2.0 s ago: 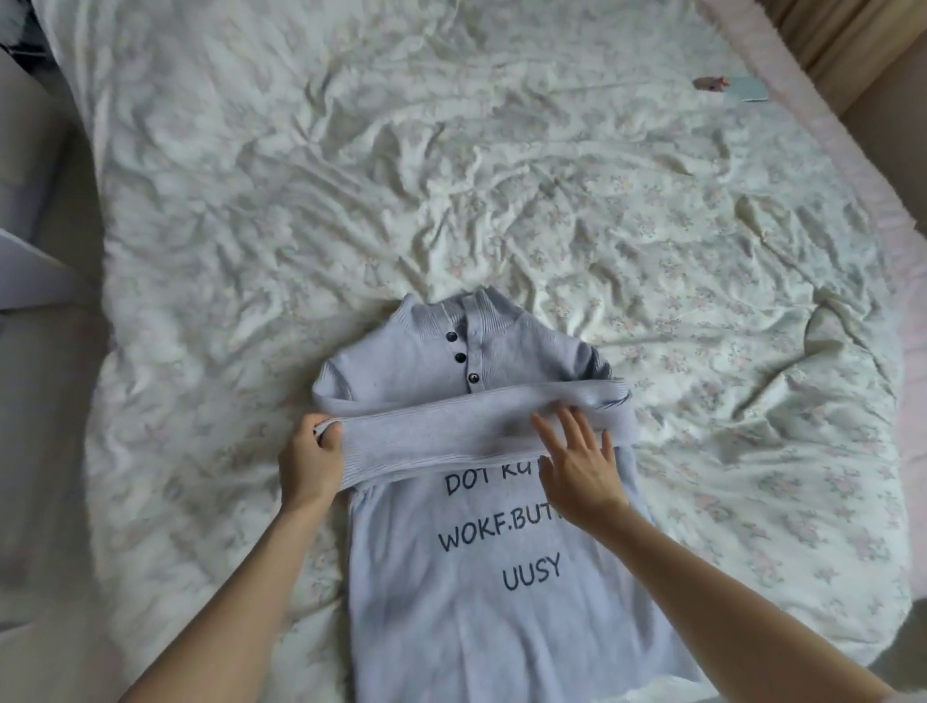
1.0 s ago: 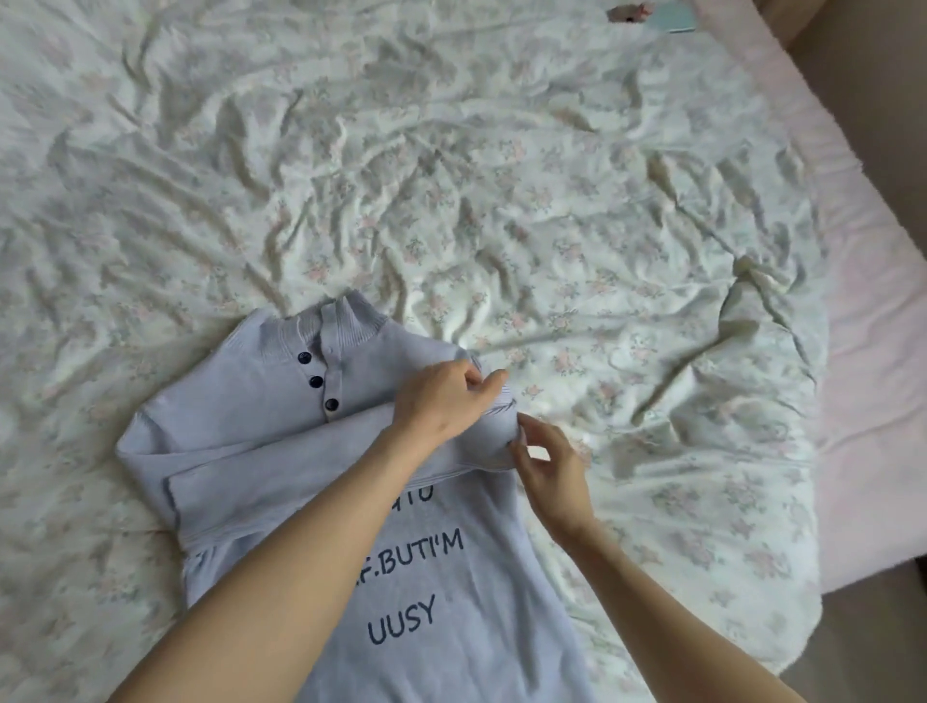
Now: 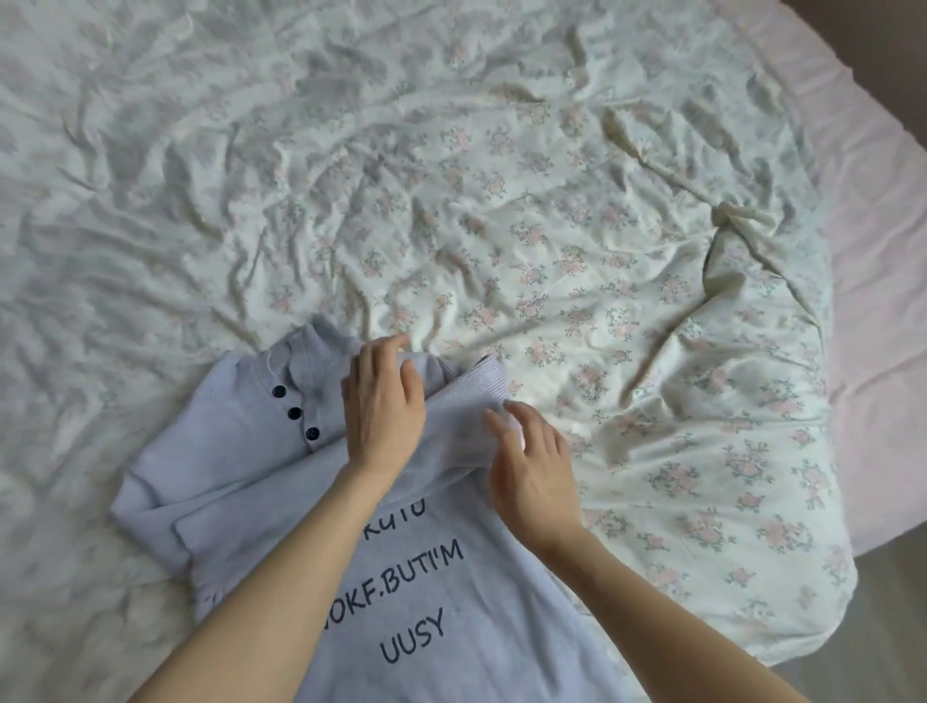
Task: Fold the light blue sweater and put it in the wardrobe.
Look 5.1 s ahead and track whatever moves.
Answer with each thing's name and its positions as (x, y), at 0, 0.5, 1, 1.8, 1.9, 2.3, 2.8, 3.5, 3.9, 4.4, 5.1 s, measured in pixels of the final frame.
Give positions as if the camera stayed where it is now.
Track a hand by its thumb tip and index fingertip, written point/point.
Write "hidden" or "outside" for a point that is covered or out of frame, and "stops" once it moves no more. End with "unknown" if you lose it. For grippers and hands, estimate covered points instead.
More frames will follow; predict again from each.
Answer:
light blue sweater: (369, 536) (368, 548) (353, 551) (353, 536) (351, 533) (351, 531) (339, 610) (385, 659) (407, 671) outside (408, 668)
left hand: (404, 362)/(405, 343) (305, 504)/(262, 474) (222, 508)/(212, 517) (273, 500)/(228, 446) (264, 492)/(189, 419) (243, 419)/(235, 418) (226, 578)/(232, 559) outside outside outside (319, 645)/(297, 586)
right hand: (504, 457)/(495, 412) (412, 478)/(400, 428) (385, 486)/(362, 448) (393, 437)/(370, 346) (383, 425)/(371, 328) (324, 374)/(352, 355) (378, 479)/(374, 472) outside/(485, 693) outside (474, 687)/(451, 650) (507, 517)/(538, 473)

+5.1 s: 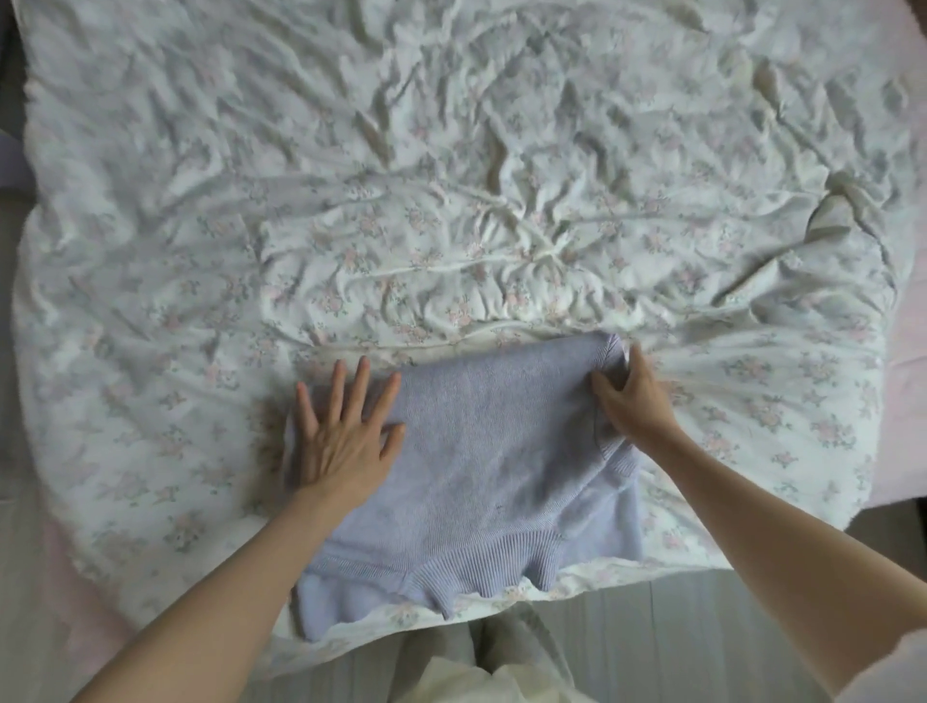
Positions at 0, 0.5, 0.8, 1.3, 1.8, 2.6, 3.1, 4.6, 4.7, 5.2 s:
light blue sweater: (471, 471) (466, 473) (449, 494) (376, 511) (381, 514) (342, 520) (347, 505) outside hidden hidden
left hand: (401, 424)/(387, 375) (465, 455)/(463, 395) (420, 436)/(428, 420) (275, 480)/(258, 474) (345, 465)/(326, 479) (245, 475)/(248, 487) (255, 440)/(255, 455) unknown
right hand: (593, 372)/(624, 348) (574, 393)/(595, 358) (506, 429)/(516, 366) (392, 488)/(372, 466) (410, 465)/(407, 432) (322, 428)/(318, 379) (353, 399)/(371, 379) unknown

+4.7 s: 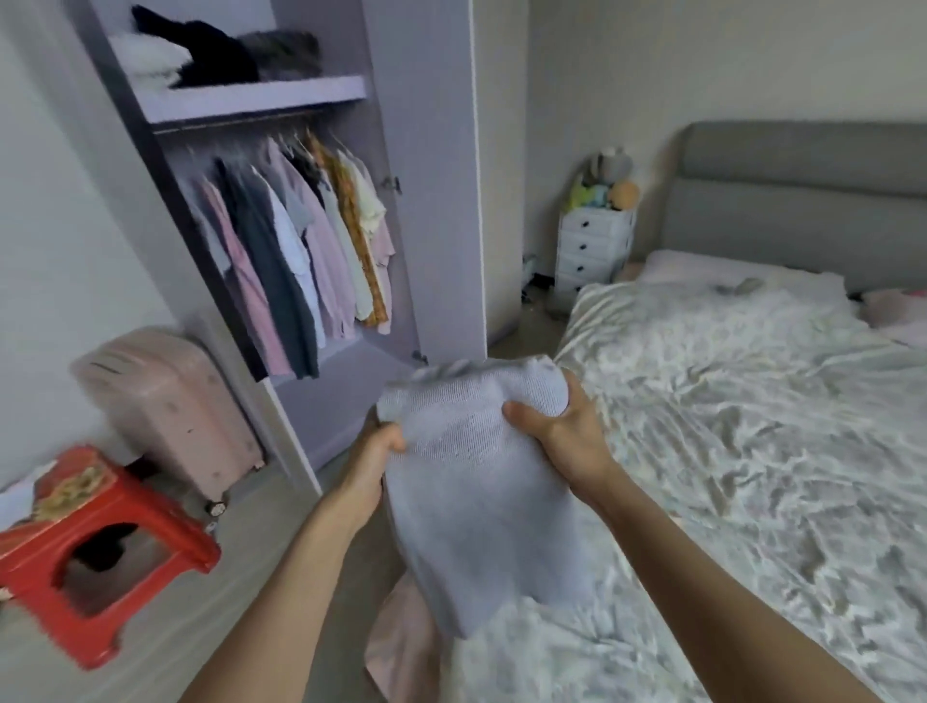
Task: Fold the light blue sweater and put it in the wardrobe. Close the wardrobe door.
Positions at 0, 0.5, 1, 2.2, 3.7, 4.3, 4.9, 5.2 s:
light blue sweater: (485, 486) (217, 385) (204, 305) (238, 43) (97, 31) (95, 21) stops
left hand: (413, 446)/(417, 416) (218, 355)/(208, 280) (204, 291)/(200, 264) (222, 4)/outside (80, 23)/(70, 15) (84, 38)/(65, 11) (199, 100)/(179, 74) (213, 115)/(194, 109)
right hand: (504, 407)/(527, 371) (194, 340)/(189, 290) (213, 276)/(198, 233) (256, 44)/outside (121, 45)/(97, 23) (141, 61)/(119, 37) (231, 96)/(217, 89) (242, 139)/(228, 134)

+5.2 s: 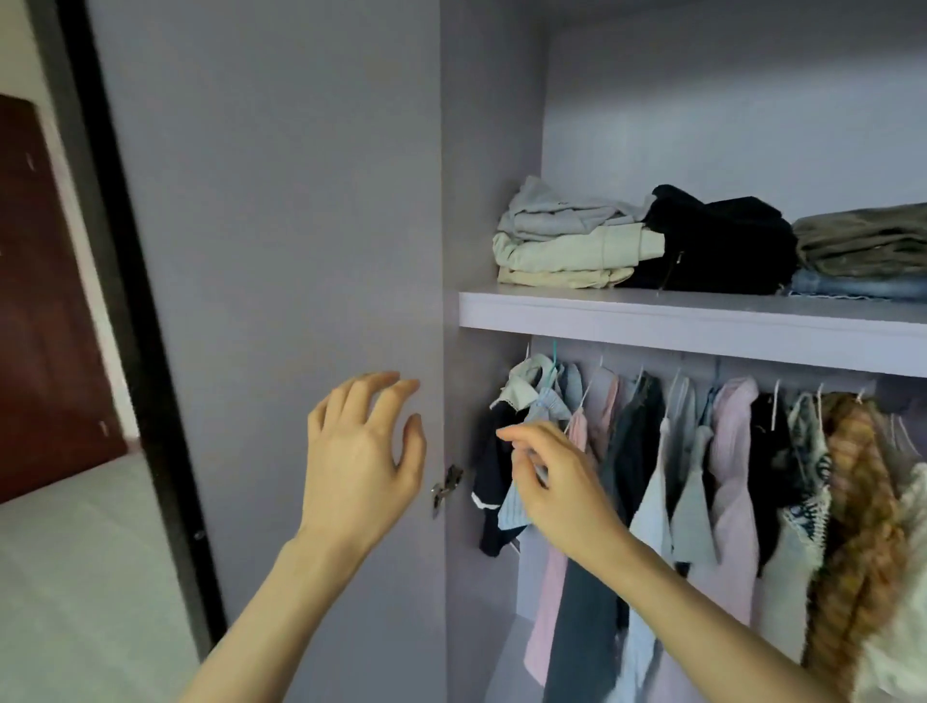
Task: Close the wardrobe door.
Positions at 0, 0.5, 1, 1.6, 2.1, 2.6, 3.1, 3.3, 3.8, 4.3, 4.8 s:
wardrobe door with long black handle: (282, 362) (245, 398) (255, 452) (555, 372) (545, 350) outside outside outside outside (725, 206) (660, 224)
left hand: (411, 417)/(411, 387) (202, 436)/(127, 352) (269, 480)/(246, 391) (631, 448)/(669, 388) (659, 427)/(672, 385) outside unknown
right hand: (513, 453)/(492, 434) (262, 495)/(268, 437) (350, 509)/(343, 456) (665, 491)/(692, 430) (748, 496)/(733, 453) unknown

